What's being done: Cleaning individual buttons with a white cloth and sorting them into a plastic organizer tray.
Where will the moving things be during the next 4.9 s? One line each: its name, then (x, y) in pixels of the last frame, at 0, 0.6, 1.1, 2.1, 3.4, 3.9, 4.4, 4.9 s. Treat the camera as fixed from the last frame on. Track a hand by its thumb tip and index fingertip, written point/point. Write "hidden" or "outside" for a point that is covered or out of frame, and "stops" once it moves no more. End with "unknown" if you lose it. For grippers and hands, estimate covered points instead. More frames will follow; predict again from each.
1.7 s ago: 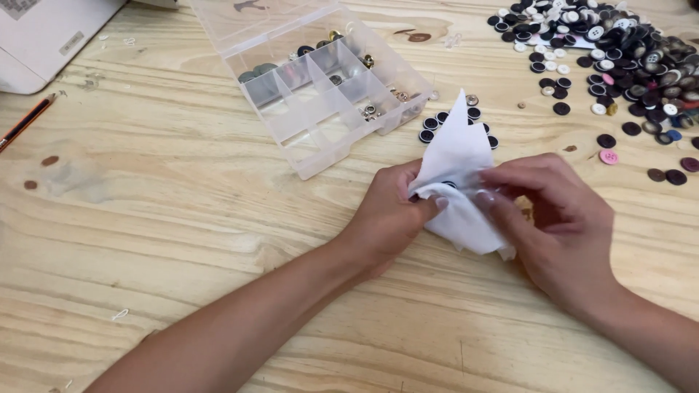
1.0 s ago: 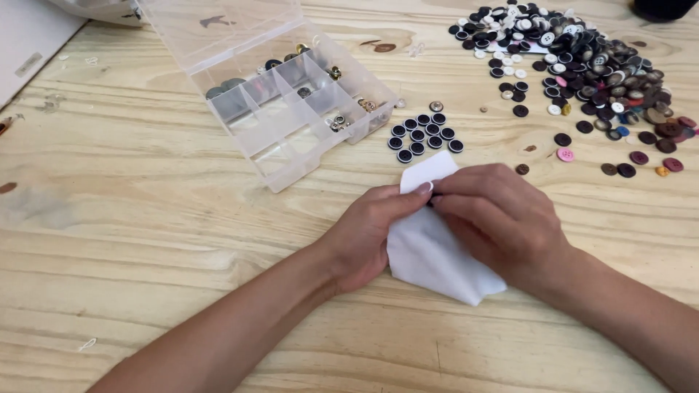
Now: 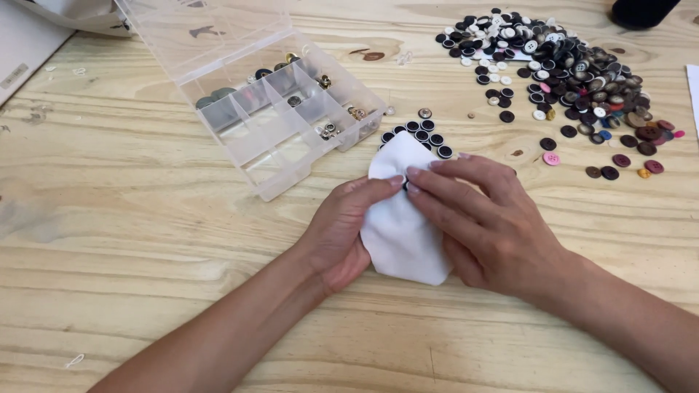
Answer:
white cloth: (401, 218) (400, 222) (398, 215) (399, 228) (407, 247) stops
black button with white rim: (405, 184) (408, 182) (405, 183) (398, 190) hidden hidden hidden (430, 209)
left hand: (395, 175)/(418, 170) (404, 178)/(413, 175) (401, 175)/(411, 167) (405, 202)/(410, 168) (425, 210)/(432, 208) (428, 210)/(432, 218) (422, 208)/(427, 204) (422, 204)/(430, 203)
right hand: (439, 224)/(409, 195) (450, 212)/(414, 184) (453, 209)/(412, 180) (429, 214)/(405, 183) (449, 213)/(422, 194) (443, 209)/(442, 199) (439, 224)/(436, 211) (432, 213)/(430, 202)

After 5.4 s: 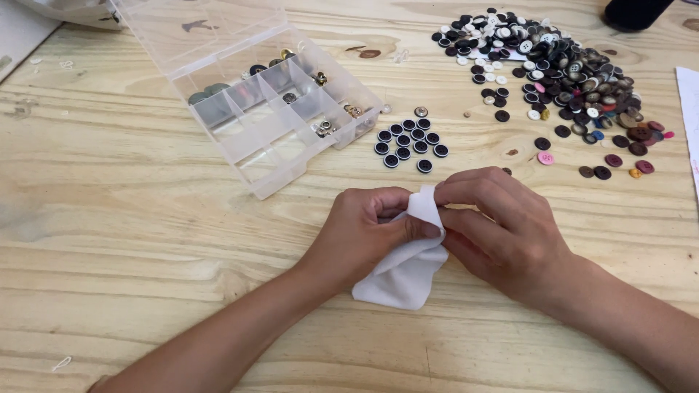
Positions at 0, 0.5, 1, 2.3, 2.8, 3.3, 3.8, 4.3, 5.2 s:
white cloth: (406, 260) (409, 260) (407, 262) (400, 255) (413, 267) (416, 287) (414, 286) (408, 257) (408, 256)
black button with white rim: hidden hidden hidden hidden (453, 155) (445, 155) (437, 156) (429, 157) (429, 157)
left hand: (440, 226)/(437, 221) (440, 220)/(436, 226) (439, 216)/(435, 235) (422, 213)/(431, 210) (435, 229)/(443, 238) (442, 255)/(451, 262) (444, 250)/(451, 259) (417, 205)/(420, 219) (417, 202)/(422, 214)
right hand: (433, 216)/(442, 216) (432, 217)/(444, 217) (434, 217)/(435, 206) (430, 233)/(442, 232) (460, 158)/(465, 147) (459, 188)/(428, 161) (421, 174)/(412, 171) (529, 82)/(524, 72) (516, 98)/(526, 95)

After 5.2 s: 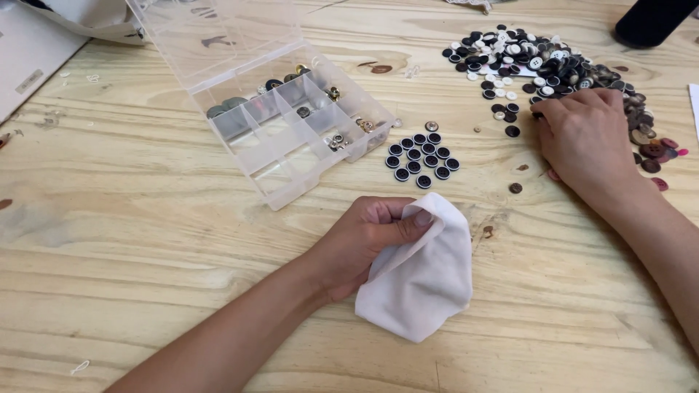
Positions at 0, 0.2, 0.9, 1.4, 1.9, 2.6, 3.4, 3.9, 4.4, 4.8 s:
white cloth: (421, 273) (420, 265) (411, 264) (405, 259) (408, 265) (413, 272) stops
left hand: (430, 219)/(435, 231) (422, 208)/(433, 214) (419, 209)/(432, 192) (420, 217)/(416, 184) (425, 206)/(436, 200) (428, 214)/(432, 217) (442, 240)/(429, 230) (441, 238)/(429, 229) (437, 226)/(433, 216) (438, 224)/(433, 220)
right hand: (528, 115)/(538, 112) (531, 119)/(529, 111) (445, 238)/(431, 219) (454, 234)/(427, 221) (470, 216)/(434, 202) (460, 223)/(427, 205) (458, 224)/(426, 208) (461, 221)/(428, 210) (466, 212)/(433, 218) (467, 210)/(433, 217)

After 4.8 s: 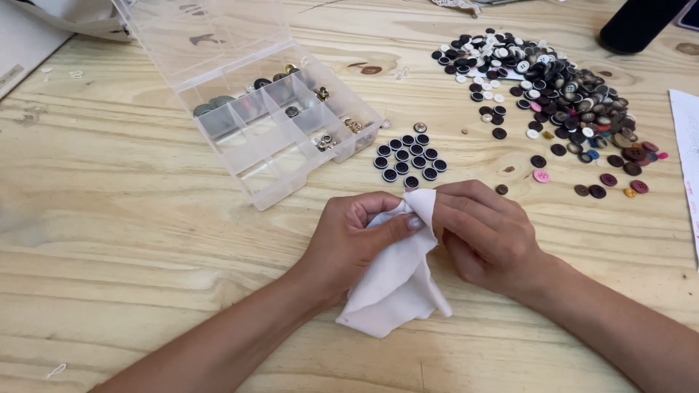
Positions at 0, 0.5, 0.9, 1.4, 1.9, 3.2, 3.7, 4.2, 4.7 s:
white cloth: (395, 271) (395, 265) (403, 275) (398, 270) (388, 263) (407, 268) (412, 269) (417, 282) (428, 290)
black button with white rim: hidden (430, 210) hidden hidden hidden hidden (424, 210) (432, 224) (429, 226)
left hand: (424, 222)/(420, 218) (418, 211)/(412, 210) (424, 223)/(427, 227) (423, 223)/(421, 227) (395, 185)/(386, 196) (376, 215)/(411, 201) (410, 210)/(409, 211) (406, 226)/(411, 236) (417, 238)/(415, 252)
right hand: (452, 209)/(419, 215) (435, 218)/(426, 205) (441, 208)/(434, 195) (444, 207)/(438, 213) (440, 216)/(428, 221) (426, 231)/(418, 229) (435, 221)/(434, 205) (441, 227)/(436, 214) (438, 227)/(437, 211)

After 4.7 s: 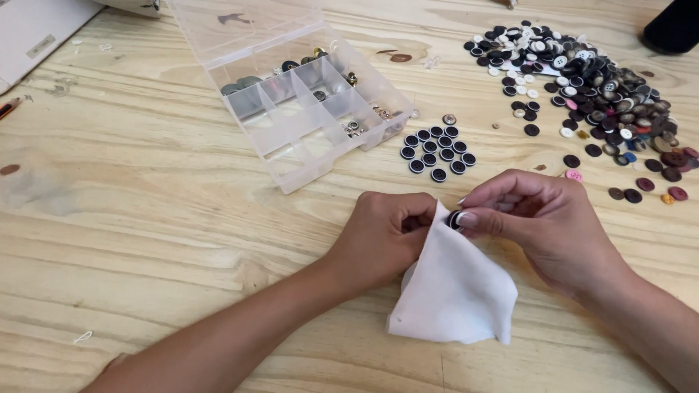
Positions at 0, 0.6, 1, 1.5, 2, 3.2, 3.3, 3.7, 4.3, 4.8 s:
black button with white rim: (457, 219) (455, 224) (459, 214) (461, 219) (453, 213) (454, 212) (452, 212) (456, 227) (455, 237) (462, 239)
left hand: (445, 230)/(442, 245) (452, 242)/(438, 253) (444, 223)/(435, 237) (449, 234)/(437, 244) (438, 234)/(435, 233) (446, 236)/(433, 238) (443, 231)/(438, 231) (442, 242)/(431, 252) (448, 248)/(434, 262) (451, 251)/(422, 262)
right hand: (466, 221)/(466, 205) (463, 226)/(459, 214) (470, 214)/(460, 212) (470, 217)/(463, 214) (467, 221)/(458, 203) (458, 223)/(461, 190) (461, 217)/(460, 205) (468, 221)/(460, 213) (463, 231)/(464, 220) (468, 232)/(468, 238)

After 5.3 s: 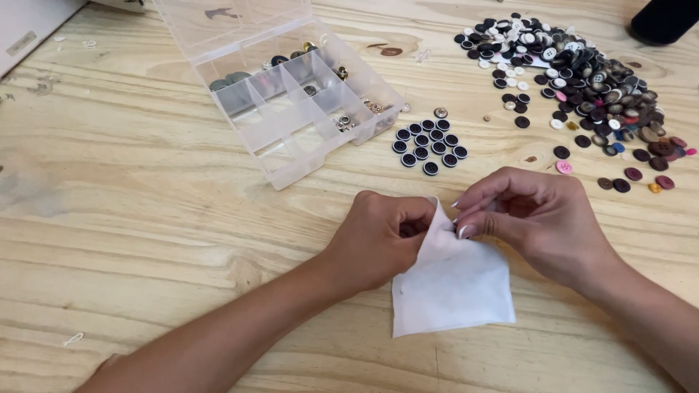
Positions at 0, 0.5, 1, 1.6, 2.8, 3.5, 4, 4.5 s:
white cloth: (452, 279) (446, 271) (450, 273) (449, 269) (441, 263) (440, 268) (439, 263) (444, 270)
black button with white rim: (457, 226) (447, 213) (453, 228) (451, 222) (446, 213) (463, 130) (455, 135) (455, 135)
left hand: (441, 233)/(416, 249) (435, 233)/(427, 235) (441, 238)/(417, 249) (448, 234)/(429, 245) (446, 228)/(432, 228) (439, 236)/(450, 226) (432, 233)/(445, 232) (428, 231)/(440, 232)
right hand: (460, 224)/(459, 206) (460, 222)/(461, 191) (461, 222)/(453, 220) (481, 208)/(454, 218) (461, 212)/(447, 201) (468, 125)/(466, 127) (474, 105)/(473, 105) (656, 61)/(660, 47)

